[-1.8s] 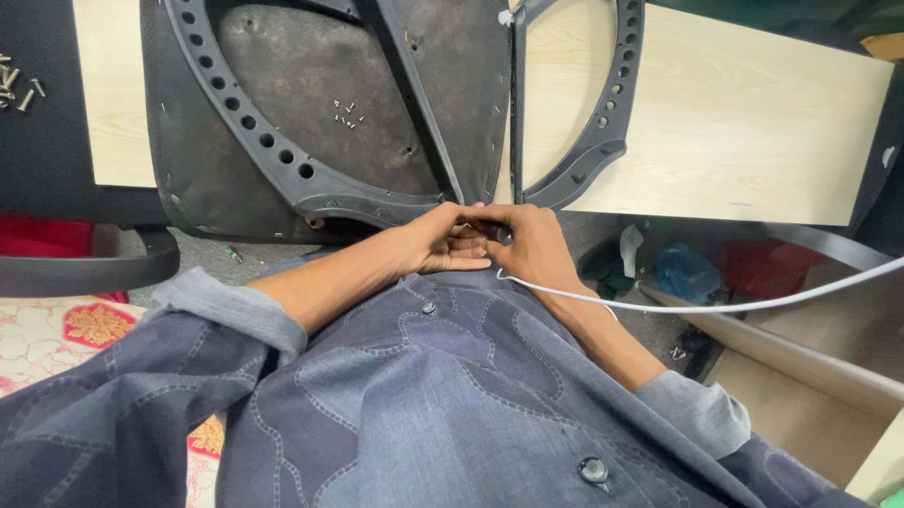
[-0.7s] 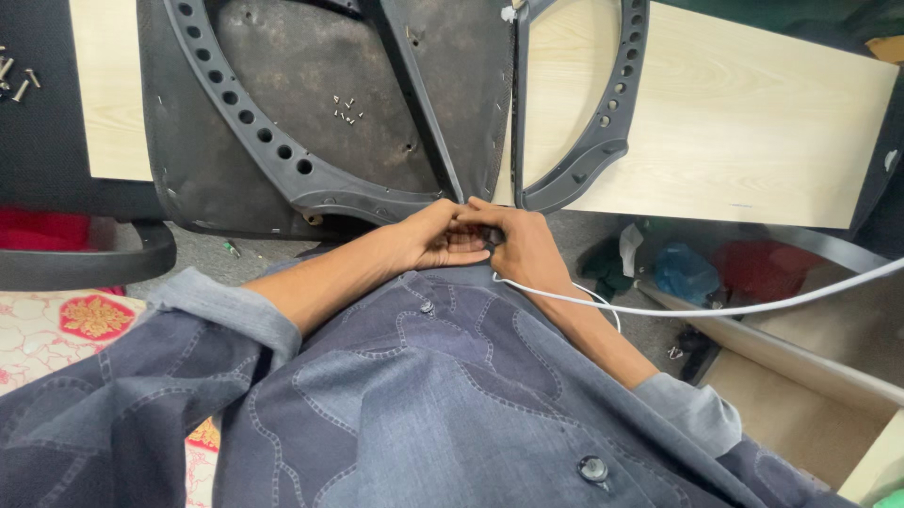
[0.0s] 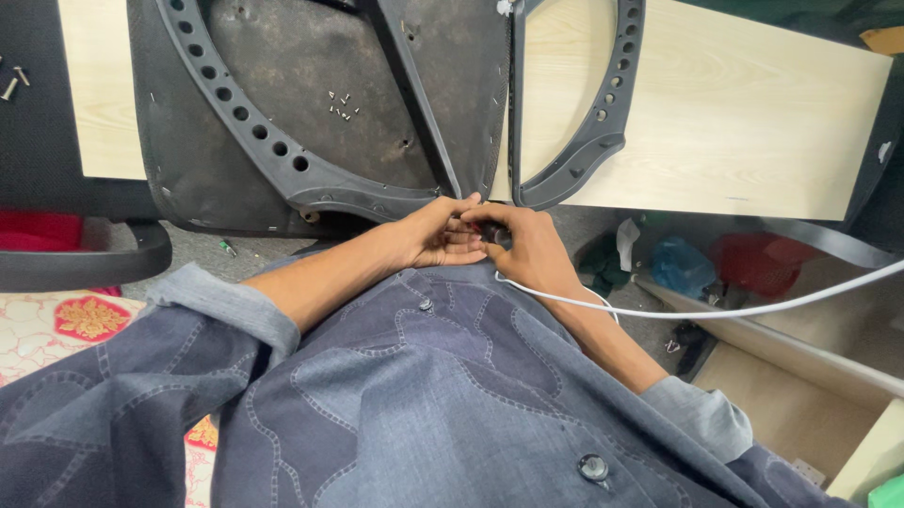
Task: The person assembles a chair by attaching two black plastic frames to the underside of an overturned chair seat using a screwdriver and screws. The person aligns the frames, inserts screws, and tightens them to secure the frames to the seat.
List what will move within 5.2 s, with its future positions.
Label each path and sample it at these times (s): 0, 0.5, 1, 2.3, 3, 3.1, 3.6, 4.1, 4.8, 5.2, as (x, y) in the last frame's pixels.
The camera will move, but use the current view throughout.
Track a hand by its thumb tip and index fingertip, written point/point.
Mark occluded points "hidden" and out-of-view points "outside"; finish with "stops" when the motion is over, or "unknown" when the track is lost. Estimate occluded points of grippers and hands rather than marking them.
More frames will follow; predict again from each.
left hand: (478, 197)/(481, 232) (471, 211)/(483, 224) (472, 206)/(481, 222) (473, 207)/(476, 226) (473, 205)/(480, 218) (470, 207)/(482, 216) (466, 202)/(474, 214) stops
right hand: (480, 249)/(468, 214) (485, 223)/(488, 208) (474, 237)/(483, 209) (475, 234)/(487, 214) (475, 228)/(483, 207) (477, 234)/(480, 209) (480, 233)/(484, 205) (475, 230)/(482, 203) (469, 243)/(467, 209) (469, 238)/(472, 203)

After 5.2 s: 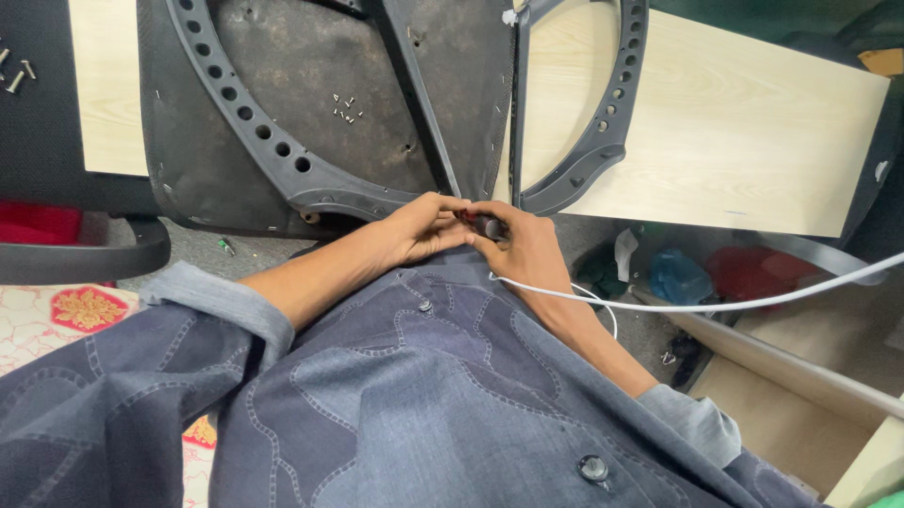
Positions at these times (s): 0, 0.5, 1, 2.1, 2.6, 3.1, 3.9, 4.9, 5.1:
red and black screwdriver: (473, 220) (474, 218) (478, 211) (482, 206) (482, 200) (464, 170) (464, 238) (537, 263) (562, 268)
black plastic armrest frame: (263, 133) (263, 133) (263, 133) (263, 133) (263, 133) (263, 133) (210, 124) (302, 100) (353, 86)
left hand: (465, 204)/(472, 215) (431, 210)/(436, 213) (420, 206)/(422, 184) (346, 116)/(343, 110) (343, 112)/(341, 106) (275, 154)/(203, 134) (294, 171)/(284, 173) (347, 159)/(350, 154) (379, 152)/(380, 143)
right hand: (469, 241)/(473, 206) (480, 237)/(476, 208) (491, 227)/(493, 205) (491, 226)/(492, 198) (489, 214)/(497, 188) (504, 151)/(512, 140) (484, 179)/(485, 196) (537, 169)/(502, 188) (569, 177)/(526, 202)

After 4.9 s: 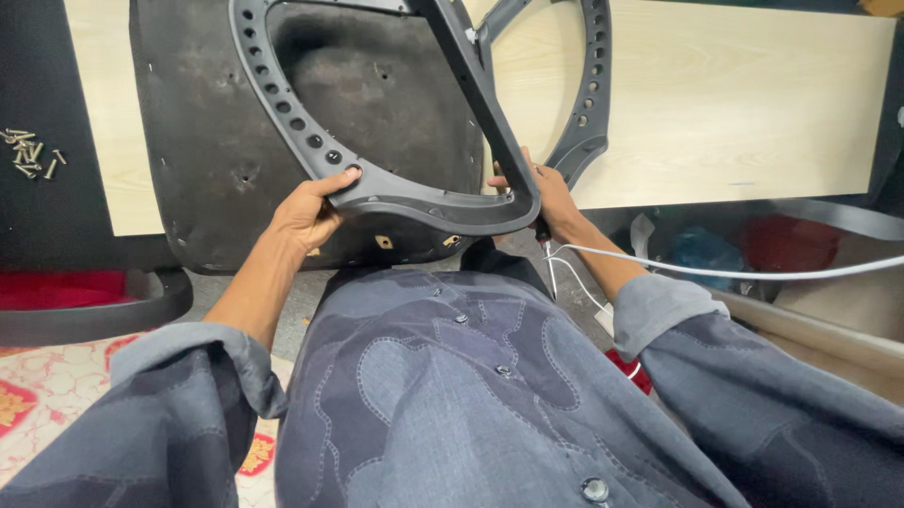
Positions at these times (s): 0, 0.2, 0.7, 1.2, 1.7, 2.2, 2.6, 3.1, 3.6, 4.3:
red and black screwdriver: (544, 237) (568, 236) (667, 248) (701, 281) (688, 269) (669, 265) (657, 261) (694, 209) (634, 212) (602, 209)
black plastic armrest frame: (298, 124) (328, 105) (554, 76) (654, 91) (652, 93) (624, 92) (620, 91) (668, 83) stops
black plastic armrest frame: (588, 106) (588, 106) (588, 106) (588, 106) (588, 106) (553, 118) (552, 116) (561, 113) (574, 99) (583, 106)
left hand: (351, 177)/(353, 171) (378, 164)/(378, 156) (550, 159)/(542, 130) (624, 162)/(611, 132) (625, 166)/(614, 165) (523, 196)/(518, 188) (515, 210)/(511, 204) (513, 208)/(510, 200) (494, 193)/(464, 167) (501, 187)/(464, 188)
right hand: (525, 149)/(497, 174) (555, 148)/(522, 182) (634, 235)/(636, 224) (670, 255)/(680, 257) (670, 230)/(672, 230) (653, 221)/(657, 221) (650, 216)/(654, 216) (686, 190)/(687, 188) (605, 150)/(604, 161) (576, 161)/(576, 174)

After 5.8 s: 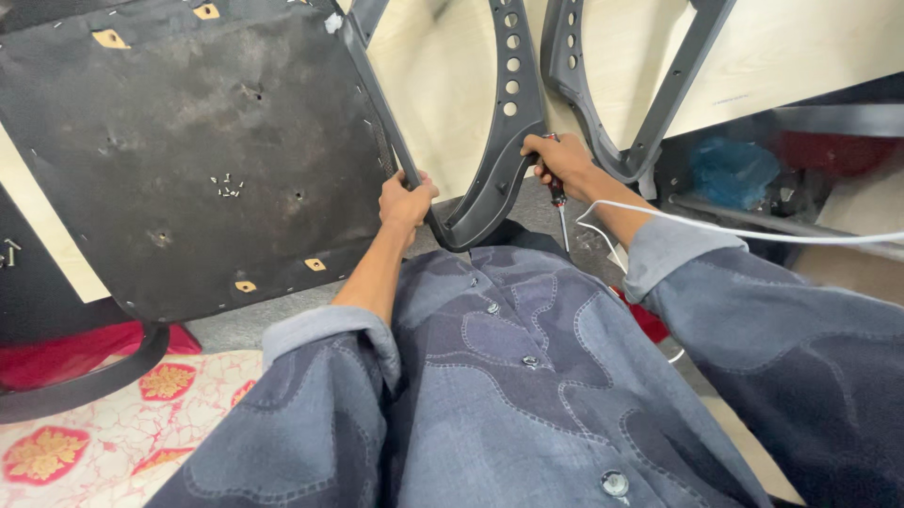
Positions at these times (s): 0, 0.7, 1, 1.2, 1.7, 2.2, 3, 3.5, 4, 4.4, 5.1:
red and black screwdriver: (557, 193) (455, 195) (423, 193) (409, 194) (399, 173) (415, 183) (430, 171) (428, 174) (419, 166) (403, 154) (359, 198)
black plastic armrest frame: (513, 87) (376, 86) (338, 96) (326, 95) (311, 73) (319, 70) stops
left hand: (432, 189)/(424, 183) (333, 218)/(320, 201) (307, 231)/(295, 217) (299, 230)/(286, 216) (293, 211)/(278, 204) (273, 207)/(212, 197) (287, 154)/(282, 151) (294, 166)/(293, 160) (300, 177)/(280, 147) (298, 156)/(305, 158) (290, 179)/(297, 168)
right hand: (527, 148)/(530, 159) (402, 151)/(413, 165) (365, 158)/(382, 172) (354, 157)/(371, 172) (342, 130)/(359, 144) (361, 146)/(364, 128) (398, 172)/(414, 158) (422, 151)/(439, 161) (428, 143)/(437, 153) (439, 150)/(428, 155) (387, 204)/(383, 193)

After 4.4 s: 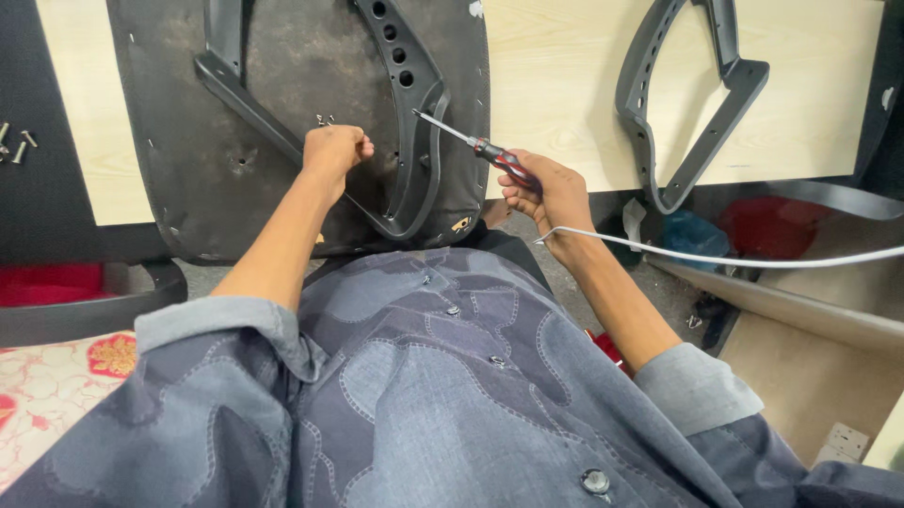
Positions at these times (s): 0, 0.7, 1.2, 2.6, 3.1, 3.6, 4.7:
red and black screwdriver: (487, 151) (436, 183) (443, 186) (458, 188) (470, 199) (448, 228) (438, 233)
small silver screw: hidden (365, 153) (374, 160) (390, 155) (405, 170) (391, 218) (395, 219)
left hand: (357, 135)/(362, 138) (354, 153)/(359, 145) (363, 158)/(364, 145) (376, 190)/(375, 169) (388, 201)/(381, 183) (364, 203)/(349, 170) (372, 211)/(363, 172)
right hand: (528, 154)/(508, 158) (467, 193)/(457, 184) (472, 197)/(460, 184) (489, 197)/(477, 190) (498, 210)/(489, 200) (456, 236)/(456, 222) (442, 239)/(443, 225)

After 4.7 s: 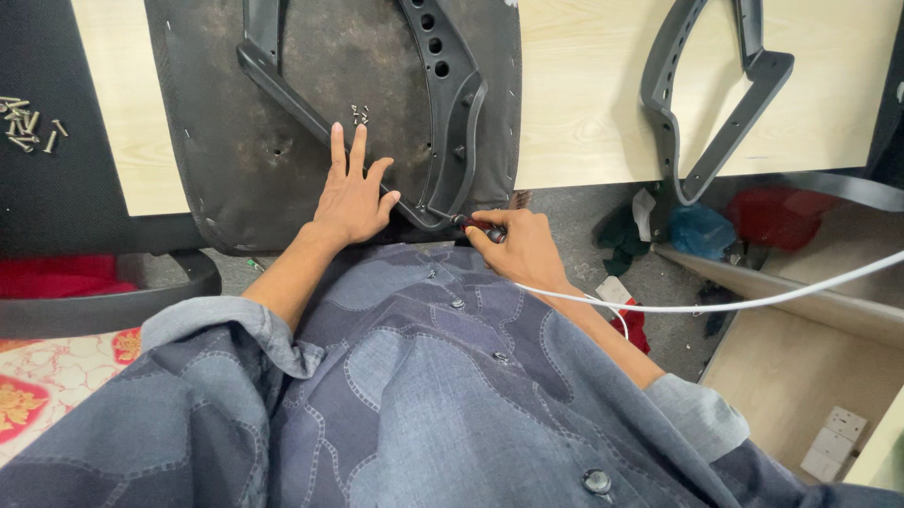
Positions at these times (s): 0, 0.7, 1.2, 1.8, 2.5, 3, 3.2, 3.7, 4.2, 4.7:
red and black screwdriver: (466, 223) (466, 229) (453, 234) (446, 226) (447, 219) (441, 221) (442, 222) (437, 217) stops
black plastic armrest frame: (436, 48) (434, 48) (416, 44) stops
left hand: (396, 199)/(388, 160) (388, 187)/(387, 166) (444, 215)/(445, 231) (447, 205)/(450, 225) (441, 198)/(447, 222) (437, 201)/(446, 222) (434, 191)/(445, 216) (433, 192)/(441, 215) (425, 206)/(436, 216) (430, 194)/(433, 214)
right hand: (470, 229)/(471, 216) (480, 217)/(473, 228) (468, 219)/(448, 235) (440, 230)/(452, 226) (436, 227)/(452, 216) (427, 236)/(437, 211) (434, 237)/(432, 209) (425, 232)/(428, 208) (422, 218)/(440, 233) (418, 231)/(426, 217)

